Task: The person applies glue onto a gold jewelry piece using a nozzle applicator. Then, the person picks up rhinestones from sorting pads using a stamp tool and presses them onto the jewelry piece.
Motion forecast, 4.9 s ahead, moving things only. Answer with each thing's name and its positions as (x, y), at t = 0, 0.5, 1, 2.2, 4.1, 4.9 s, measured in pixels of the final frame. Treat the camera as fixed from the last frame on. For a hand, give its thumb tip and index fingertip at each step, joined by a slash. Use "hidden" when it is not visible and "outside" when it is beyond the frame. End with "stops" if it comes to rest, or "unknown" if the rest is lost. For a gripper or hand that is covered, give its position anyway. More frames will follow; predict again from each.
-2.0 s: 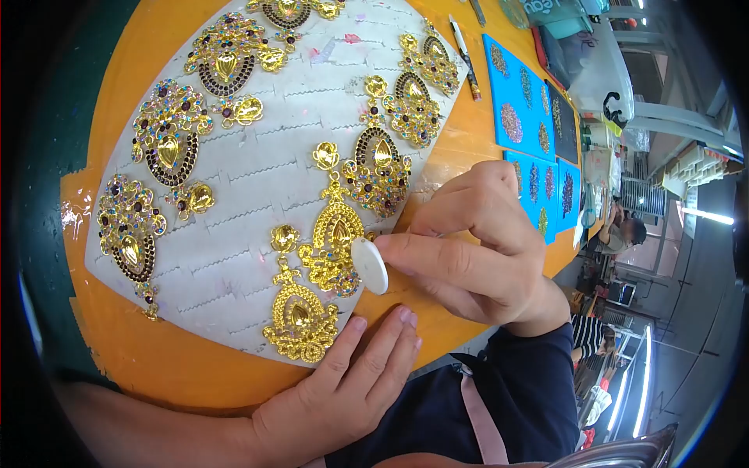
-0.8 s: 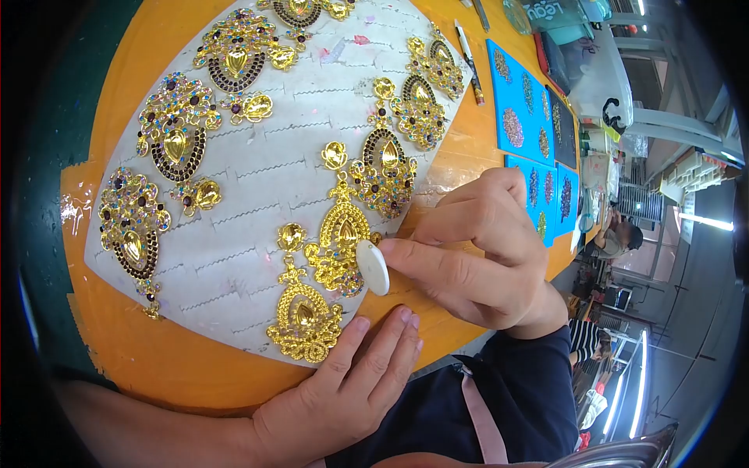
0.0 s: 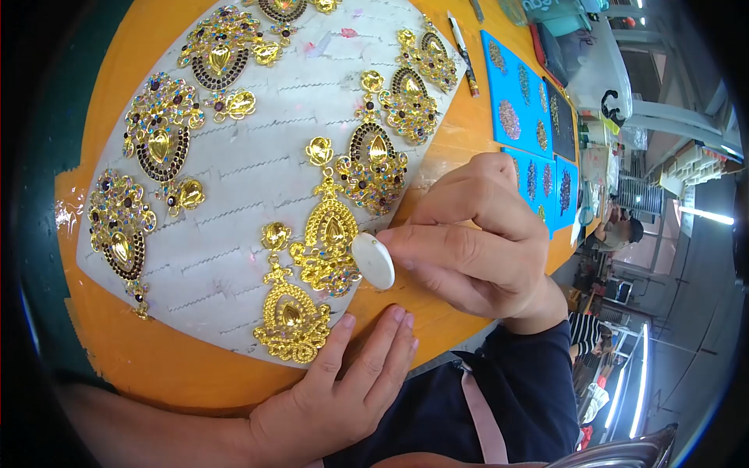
white disc-headed stamp tool: (373, 261) (370, 260) (390, 248) (369, 257) (372, 253) (375, 254)

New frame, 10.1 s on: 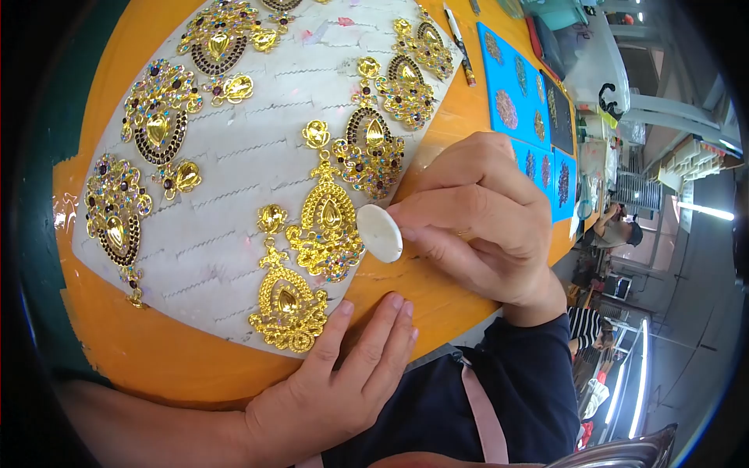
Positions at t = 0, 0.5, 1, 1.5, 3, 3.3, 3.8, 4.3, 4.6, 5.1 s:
white disc-headed stamp tool: (379, 233) (385, 230) (375, 236) (370, 234) (376, 230) (373, 232) (427, 193) (462, 210) (460, 219) (500, 269)
right hand: (405, 233)/(399, 213) (406, 230)/(402, 210) (405, 233)/(399, 214) (408, 224)/(394, 216) (400, 225)/(397, 209) (398, 223)/(400, 212) (443, 207)/(455, 191) (468, 217)/(486, 203) (474, 221)/(483, 204) (530, 265)/(538, 249)

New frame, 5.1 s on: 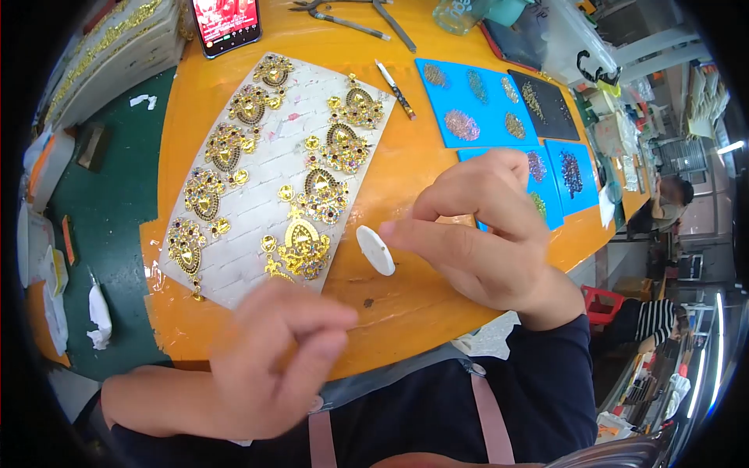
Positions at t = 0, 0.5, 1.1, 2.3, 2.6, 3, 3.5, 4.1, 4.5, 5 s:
white disc-headed stamp tool: (376, 250) (364, 271) (402, 222) (369, 307) (495, 297) (570, 215) (566, 227) (561, 231) (582, 229) (519, 98)
left hand: (355, 350)/(361, 325) (339, 281)/(346, 273) (343, 305)/(343, 293) (334, 297)/(344, 285) (317, 249)/(318, 242) (464, 110)/(456, 105) (467, 94)/(464, 89) (514, 94)/(511, 85) (453, 70)/(484, 41) (408, 358)/(444, 310)
right hand: (423, 247)/(400, 230) (412, 260)/(382, 251) (433, 222)/(423, 210) (402, 296)/(387, 293) (523, 286)/(521, 280) (568, 220)/(577, 215) (561, 227)/(575, 218) (556, 232)/(570, 219) (578, 227)/(586, 218) (528, 106)/(528, 99)

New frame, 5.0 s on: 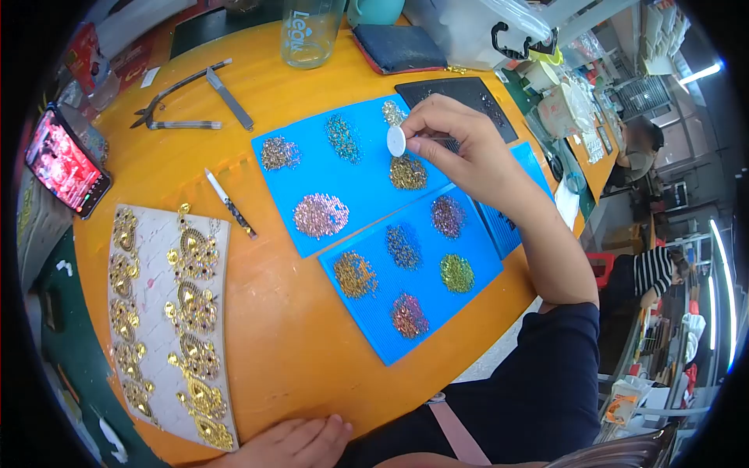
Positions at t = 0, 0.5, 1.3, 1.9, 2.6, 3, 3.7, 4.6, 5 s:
white disc-headed stamp tool: (396, 140) (370, 152) (357, 223) (225, 396) (229, 395) (234, 398) (225, 396) (229, 395) (500, 301)
left hand: (326, 462)/(346, 425) (331, 462)/(346, 424) (331, 452)/(344, 430) (315, 459)/(314, 432) (316, 455)/(318, 429) (315, 456)/(317, 430) (317, 457)/(317, 429) (317, 455)/(318, 428) (324, 455)/(332, 427)
right hand: (412, 148)/(409, 137) (385, 152)/(380, 145) (367, 233)/(347, 222) (237, 394)/(221, 393) (243, 392)/(220, 389) (249, 397)/(231, 390) (242, 393)/(219, 389) (248, 393)/(222, 389) (495, 308)/(493, 305)

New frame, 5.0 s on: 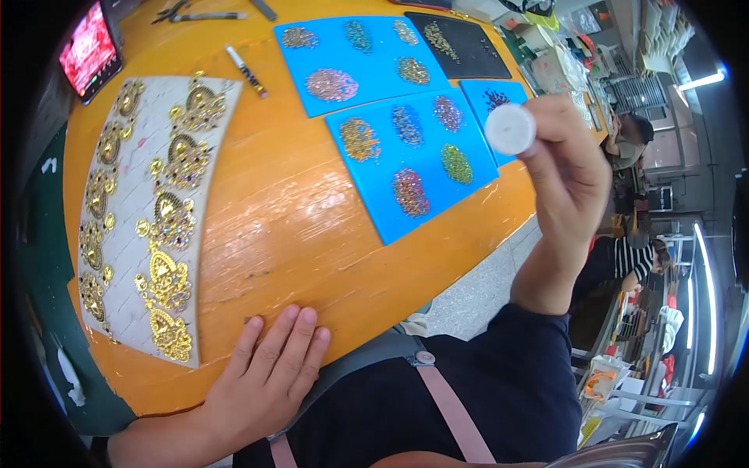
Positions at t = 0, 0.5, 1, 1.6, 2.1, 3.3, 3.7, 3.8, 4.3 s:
white disc-headed stamp tool: (510, 129) (409, 144) (411, 187) (414, 183) (415, 181) (415, 179) (416, 183) (411, 186) (416, 178)
left hand: (301, 376)/(314, 334) (374, 334)/(384, 259) (369, 327)/(382, 263) (371, 322)/(380, 264) unknown
right hand: (506, 142)/(504, 130) (425, 148)/(423, 138) (420, 185)/(412, 177) (422, 180)/(411, 173) (424, 177)/(419, 175) (424, 176)/(415, 171) (425, 176)/(418, 171) (420, 182)/(409, 174) (425, 175)/(413, 169)

